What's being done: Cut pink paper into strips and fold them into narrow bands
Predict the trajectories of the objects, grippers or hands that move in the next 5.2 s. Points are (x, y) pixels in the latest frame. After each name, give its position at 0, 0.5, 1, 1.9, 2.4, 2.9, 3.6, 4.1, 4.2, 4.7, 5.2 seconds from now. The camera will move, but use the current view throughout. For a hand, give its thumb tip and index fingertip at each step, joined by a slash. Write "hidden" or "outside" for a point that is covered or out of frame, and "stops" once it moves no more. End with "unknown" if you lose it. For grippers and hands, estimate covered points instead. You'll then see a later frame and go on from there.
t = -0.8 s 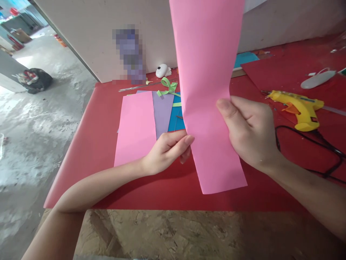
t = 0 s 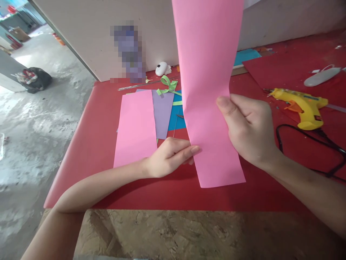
long folded pink paper strip: (208, 85) (207, 84) (209, 82) (222, 77) (192, 93) (192, 97) (187, 103) (182, 102) (183, 108) (199, 126) (197, 129)
left hand: (207, 146)/(185, 167) (203, 136)/(179, 154) (205, 145)/(183, 162) (210, 167)/(190, 182) (189, 111)/(169, 134) (185, 109)/(171, 135) (177, 104)/(157, 128) (177, 104)/(152, 126) (179, 107)/(154, 129) (194, 123)/(170, 146) (191, 119)/(176, 138)
right hand: (219, 95)/(243, 121) (218, 98)/(241, 123) (220, 95)/(243, 122) (224, 89)/(243, 114) (202, 105)/(220, 129) (202, 109)/(222, 133) (199, 117)/(222, 140) (193, 118)/(207, 139) (194, 118)/(197, 133) (202, 107)/(213, 130) (201, 113)/(209, 132)

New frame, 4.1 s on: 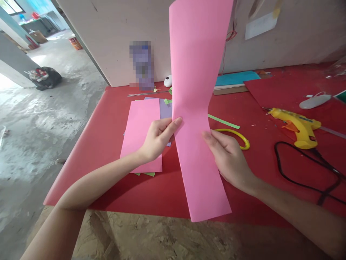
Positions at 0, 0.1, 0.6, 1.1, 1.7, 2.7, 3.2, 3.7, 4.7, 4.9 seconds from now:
long folded pink paper strip: (191, 114) (192, 119) (206, 137) (204, 140) (202, 144) (198, 151) (208, 170) (203, 177) (200, 176) (197, 176)
left hand: (187, 115)/(162, 133) (189, 118)/(164, 135) (201, 134)/(177, 152) (199, 130)/(183, 146) (198, 124)/(179, 141) (187, 118)/(171, 137) (199, 131)/(177, 147) (191, 127)/(172, 147) (182, 114)/(169, 136) (184, 112)/(166, 133)
right hand: (201, 129)/(212, 149) (201, 129)/(203, 143) (210, 121)/(217, 141) (208, 126)/(214, 143) (207, 125)/(206, 142) (202, 131)/(203, 147) (213, 124)/(223, 146) (207, 132)/(211, 150) (200, 137)/(201, 152) (196, 136)/(191, 146)

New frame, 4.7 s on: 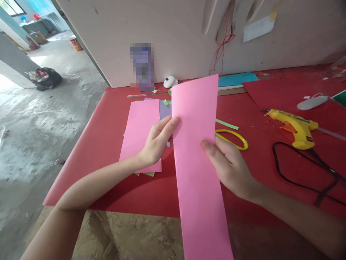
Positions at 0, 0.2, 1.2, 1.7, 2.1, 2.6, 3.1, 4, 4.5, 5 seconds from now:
long folded pink paper strip: (198, 176) (196, 176) (188, 176) (186, 178) (187, 178) (161, 183) (166, 185) (194, 154) (195, 163) (192, 169)
left hand: (180, 115)/(168, 137) (183, 113)/(165, 134) (173, 108)/(163, 126) (165, 107)/(161, 123) (165, 108)/(163, 123) (191, 139)/(166, 144) (199, 154)/(176, 157) (172, 152)/(151, 156) (175, 161)/(160, 170) (175, 163)/(158, 173)
right hand: (198, 137)/(200, 153) (194, 137)/(189, 147) (187, 140)/(197, 154) (185, 143)/(191, 157) (186, 141)/(190, 155) (199, 125)/(199, 134) (196, 148)/(199, 158) (245, 115)/(241, 119) (189, 153)/(185, 161) (194, 156)/(191, 163)

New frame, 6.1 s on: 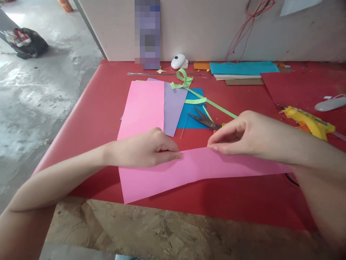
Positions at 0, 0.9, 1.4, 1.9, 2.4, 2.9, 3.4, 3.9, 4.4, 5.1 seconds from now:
long folded pink paper strip: (204, 163) (193, 154) (188, 154) (184, 161) (180, 164) (179, 162) (170, 163) (168, 161) (160, 163) (164, 166)
left hand: (179, 155)/(155, 158) (176, 145)/(165, 155) (174, 146)/(160, 157) (173, 150)/(165, 162) (172, 151)/(165, 162) (173, 151)/(160, 161) (177, 153)/(168, 159) (174, 148)/(169, 158) (174, 147)/(166, 151) (176, 149)/(161, 158)
right hand: (214, 147)/(211, 152) (205, 144)/(203, 148) (199, 145)/(195, 151) (191, 147)/(182, 154) (203, 151)/(199, 158) (200, 150)/(195, 156) (204, 154)/(200, 161) (206, 151)/(203, 155) (194, 143)/(191, 149) (193, 146)/(187, 153)

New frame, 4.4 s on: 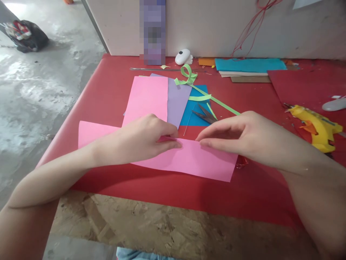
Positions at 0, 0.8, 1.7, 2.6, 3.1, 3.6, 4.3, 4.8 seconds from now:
long folded pink paper strip: (164, 159) (169, 163) (182, 140) (109, 150) (103, 148) (110, 149) (185, 138) (174, 128)
left hand: (178, 143)/(171, 148) (180, 145)/(166, 154) (172, 139)/(159, 153) (179, 145)/(173, 153) (171, 140)/(164, 157) (176, 147)/(170, 160) (166, 133)/(160, 147) unknown

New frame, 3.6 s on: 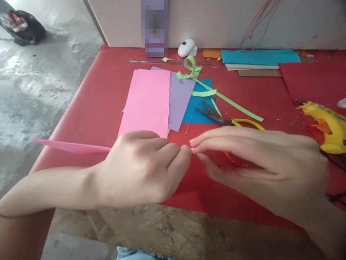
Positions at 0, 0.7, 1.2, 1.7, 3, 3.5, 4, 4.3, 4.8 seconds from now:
long folded pink paper strip: (105, 150) (188, 138) (177, 127) (139, 131) hidden (106, 146) (109, 149) (103, 149) (95, 149)
left hand: (179, 147)/(171, 162) (168, 133)/(161, 148) unknown
right hand: (205, 145)/(199, 153) (228, 122)/(230, 132) (223, 120)/(225, 128) (217, 129)/(219, 135) unknown

